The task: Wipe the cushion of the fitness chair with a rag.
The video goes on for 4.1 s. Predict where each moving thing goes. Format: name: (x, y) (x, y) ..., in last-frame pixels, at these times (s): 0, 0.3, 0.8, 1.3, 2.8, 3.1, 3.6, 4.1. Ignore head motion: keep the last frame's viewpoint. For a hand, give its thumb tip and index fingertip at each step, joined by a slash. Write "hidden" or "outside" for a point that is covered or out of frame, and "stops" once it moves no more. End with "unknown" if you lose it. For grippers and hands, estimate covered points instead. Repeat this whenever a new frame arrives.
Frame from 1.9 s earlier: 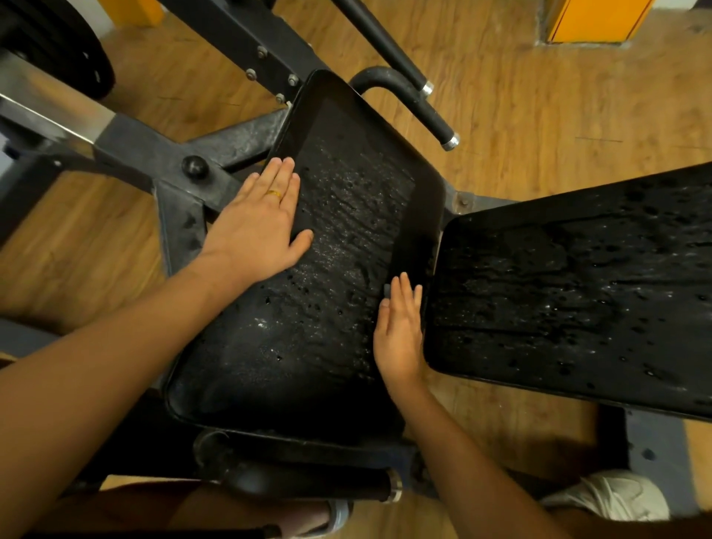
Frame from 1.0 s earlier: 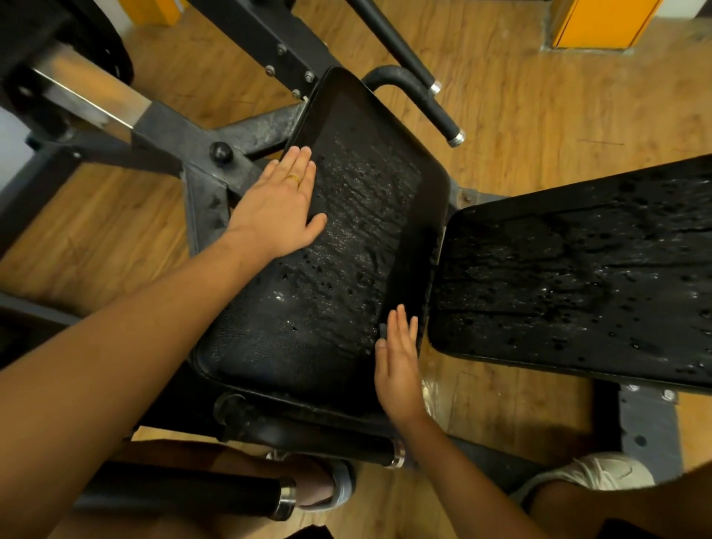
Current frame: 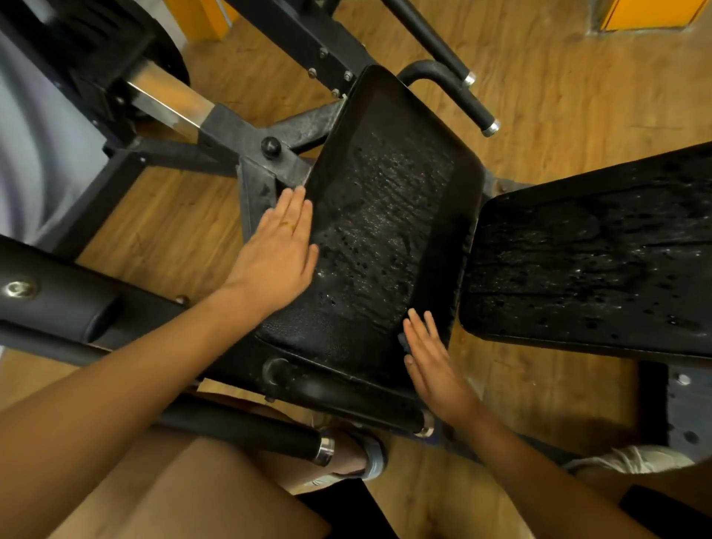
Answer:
small dark gray rag: (405, 342) (385, 339) (350, 333) (341, 327) (359, 346) (364, 345) (362, 316) (374, 332)
left hand: (316, 241)/(304, 197) (298, 254)/(295, 210) (297, 254)/(295, 211) (297, 254)/(295, 213) (299, 254)/(295, 209) (306, 260)/(293, 211) (344, 300)/(343, 255) (355, 314)/(371, 269)
right hand: (408, 354)/(408, 318) (407, 368)/(390, 338) (357, 352)/(331, 333) (347, 346)/(322, 329) (369, 351)/(355, 324) (368, 351)/(358, 320) (347, 323)/(376, 273) (396, 334)/(416, 290)

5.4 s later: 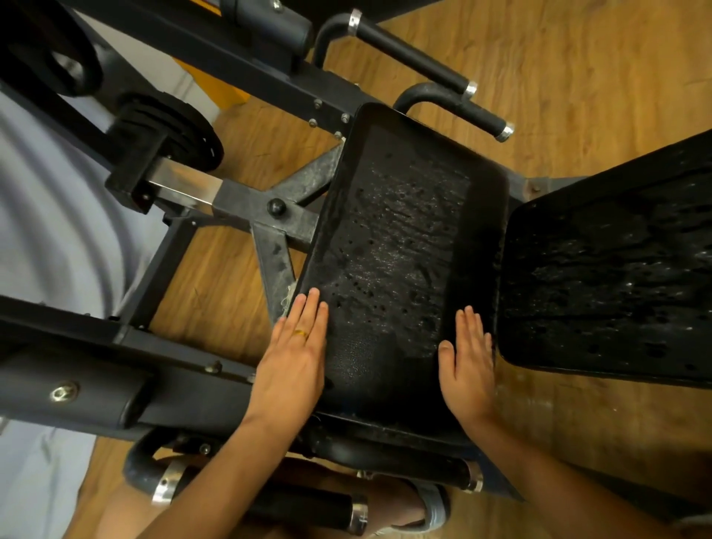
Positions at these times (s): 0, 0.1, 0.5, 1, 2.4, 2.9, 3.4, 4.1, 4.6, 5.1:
small dark gray rag: (328, 373) (322, 372) (318, 344) (337, 262) hidden hidden (335, 214) (336, 222) (339, 202) (348, 167)
left hand: (320, 353)/(320, 304) (309, 347)/(315, 295) (311, 320)/(324, 273) (329, 266)/(327, 228) (339, 230)/(349, 208) (343, 214)/(351, 194) (349, 233)/(348, 199) (343, 244)/(350, 212) (340, 224)/(350, 193) (353, 182)/(358, 158)
right hand: (449, 342)/(462, 313) (449, 342)/(461, 312) (448, 341)/(461, 311) (450, 343)/(462, 312) (449, 343)/(460, 312) (449, 342)/(460, 312) (447, 338)/(458, 308) (447, 318)/(456, 288) stops

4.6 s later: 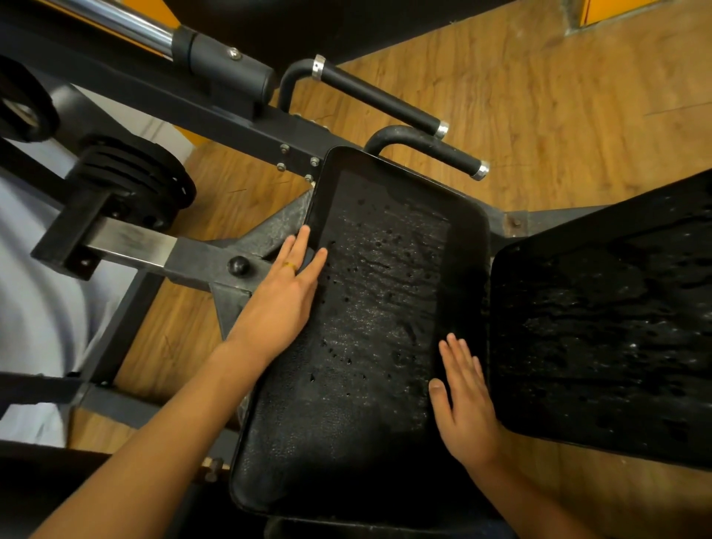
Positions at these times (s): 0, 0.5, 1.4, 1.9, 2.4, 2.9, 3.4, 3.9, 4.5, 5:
small dark gray rag: (308, 258) (317, 218) (310, 244) (329, 175) (332, 180) (334, 174) (298, 299) (283, 387) hidden hidden
left hand: (311, 282)/(320, 247) (323, 234)/(328, 208) (322, 267)/(331, 230) (338, 187)/(343, 170) (336, 188)/(342, 167) (336, 189)/(345, 166) (300, 320)/(314, 286) (286, 403)/(275, 343) (283, 453)/(315, 380) (320, 458)/(337, 386)
right hand: (437, 378)/(443, 342) (438, 379)/(443, 342) (436, 327)/(446, 297) stops

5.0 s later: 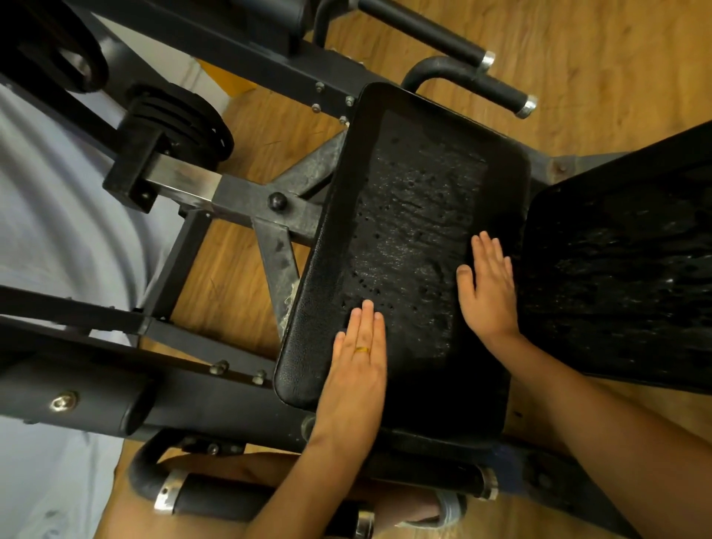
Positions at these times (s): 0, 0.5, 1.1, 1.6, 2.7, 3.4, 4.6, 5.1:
small dark gray rag: hidden hidden hidden (448, 396) hidden hidden (365, 199) (387, 119)
left hand: (349, 370)/(366, 312) (359, 361)/(409, 337) (397, 373)/(443, 365) (428, 382)/(475, 375) (293, 369)/(333, 309) (333, 287)/(330, 243) (353, 202)/(355, 167) (379, 114)/(379, 84)

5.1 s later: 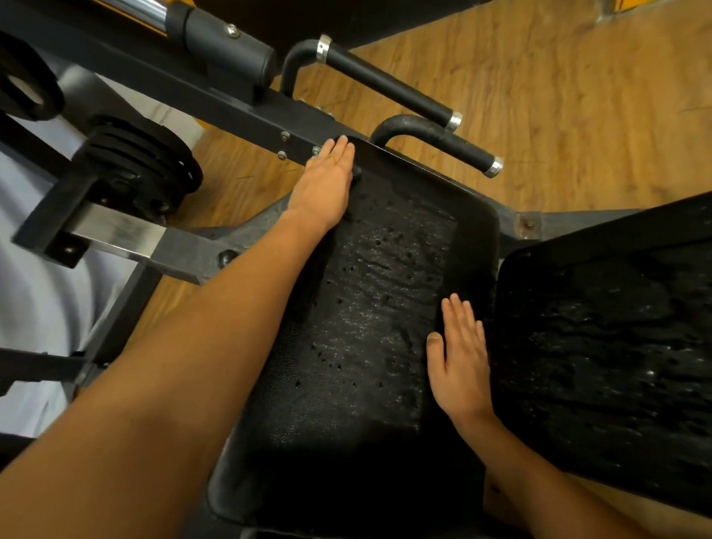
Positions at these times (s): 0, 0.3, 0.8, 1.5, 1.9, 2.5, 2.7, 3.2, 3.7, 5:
small dark gray rag: (354, 174) (353, 179) (358, 158) (310, 309) hidden hidden hidden (409, 450) (394, 462) (431, 375)
left hand: (345, 169)/(346, 139) (340, 180)/(344, 149) (347, 155)/(349, 126) (287, 320)/(304, 272) (273, 427)/(300, 350) (339, 463)/(365, 399) (390, 453)/(402, 402) (412, 472)/(387, 398) (326, 446)/(308, 382) (308, 420)/(287, 353)
right hand: (439, 333)/(449, 299) (439, 333)/(449, 300) (439, 333)/(448, 299) (439, 332)/(450, 299) (439, 331)/(451, 300) (438, 331)/(450, 299) (439, 331)/(451, 299) (441, 347)/(452, 319) (380, 451)/(437, 412) (428, 383)/(448, 352)

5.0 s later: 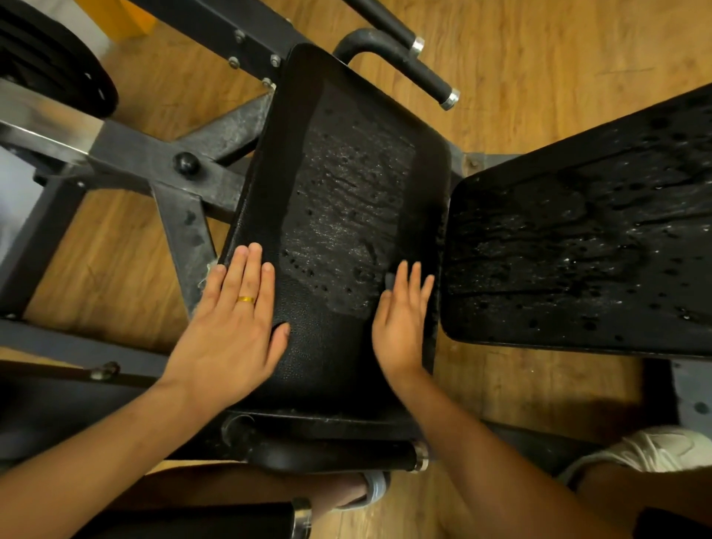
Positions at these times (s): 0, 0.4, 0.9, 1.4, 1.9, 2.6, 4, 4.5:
small dark gray rag: (392, 284) (389, 296) (389, 282) (397, 239) (405, 205) (407, 193) (413, 161) (392, 299)
right hand: (389, 291)/(407, 265) (387, 302)/(401, 276) (391, 291)/(402, 261) (400, 247)/(412, 221) (407, 212)/(418, 189) (408, 199)/(417, 179) (414, 166)/(420, 153) (391, 311)/(401, 285)

